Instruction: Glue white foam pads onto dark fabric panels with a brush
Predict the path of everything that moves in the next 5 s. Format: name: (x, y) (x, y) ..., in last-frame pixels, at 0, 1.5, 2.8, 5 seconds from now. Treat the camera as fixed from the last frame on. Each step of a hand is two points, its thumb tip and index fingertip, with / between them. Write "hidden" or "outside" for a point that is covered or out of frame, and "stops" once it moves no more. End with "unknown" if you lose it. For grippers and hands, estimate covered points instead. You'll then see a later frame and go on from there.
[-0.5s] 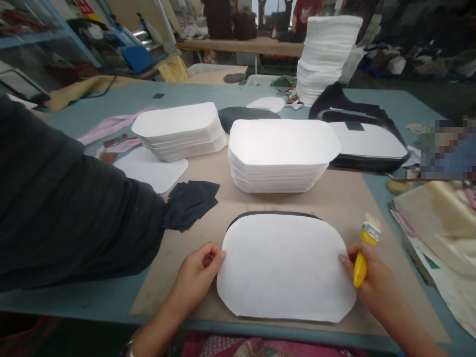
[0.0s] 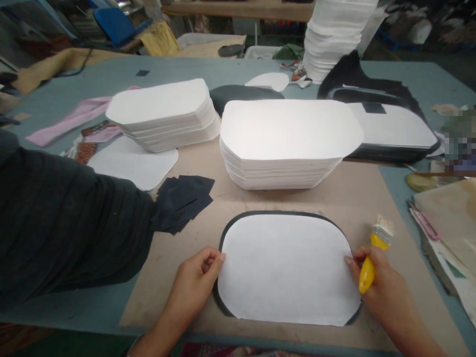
white foam pad: (287, 270) (283, 269) (287, 271) (285, 280)
left hand: (225, 255)/(221, 267) (227, 255)/(216, 262) (229, 254)/(219, 260) (281, 274)/(280, 248)
right hand: (346, 259)/(354, 260) (349, 256)/(349, 252) (353, 258)/(352, 250) unknown

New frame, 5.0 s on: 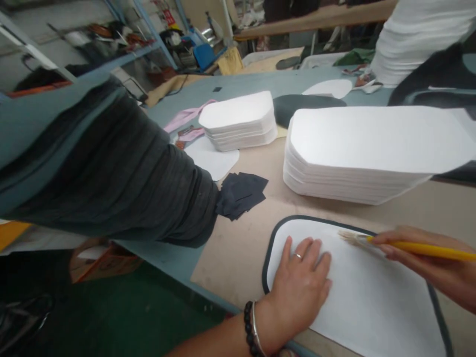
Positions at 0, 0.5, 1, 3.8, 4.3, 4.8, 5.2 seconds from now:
yellow-handled brush: hidden hidden (454, 308) hidden (93, 161) outside outside
dark oval fabric panel: hidden hidden hidden outside hidden (291, 316) (339, 330)
small black fabric patch: hidden (244, 190) (277, 205) (332, 234) stops
left hand: (334, 285)/(334, 258) (244, 197)/(247, 198) (267, 206)/(265, 212) outside unknown

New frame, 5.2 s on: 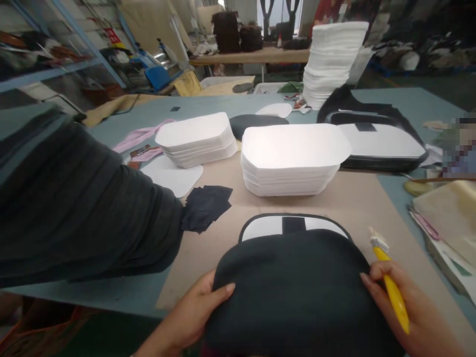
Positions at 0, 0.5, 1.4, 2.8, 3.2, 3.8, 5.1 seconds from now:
yellow-handled brush: (388, 278) (383, 252) (395, 262) hidden hidden (357, 124) (284, 97)
dark oval fabric panel: (294, 296) (300, 260) (301, 256) stops
left hand: (239, 283)/(243, 267) (249, 247)/(239, 256) (237, 243)/(236, 238) unknown
right hand: (365, 279)/(372, 280) (356, 262)/(362, 259) (366, 262)/(376, 263) unknown

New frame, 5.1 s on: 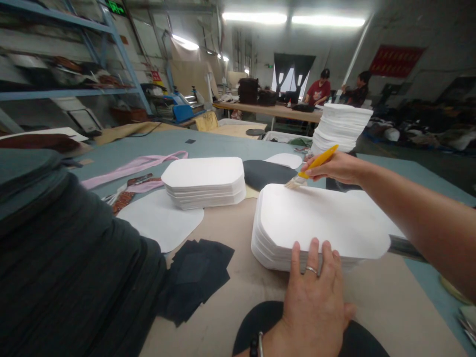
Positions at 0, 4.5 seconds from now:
yellow-handled brush: (312, 166) outside
white foam pad: (324, 220) outside
left hand: (358, 304)/(338, 255) outside
right hand: (304, 175)/(302, 171) outside

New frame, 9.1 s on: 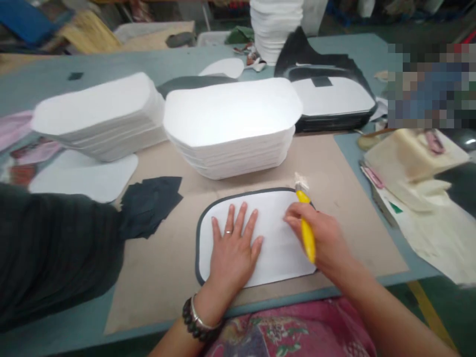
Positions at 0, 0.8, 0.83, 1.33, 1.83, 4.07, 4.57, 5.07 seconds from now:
small black fabric patch: hidden hidden hidden (138, 205) (174, 211) (237, 224) stops
left hand: (258, 236)/(257, 212) (256, 243)/(255, 222) (252, 241)/(252, 221) (134, 211)/(142, 214) (162, 213)/(172, 219) unknown

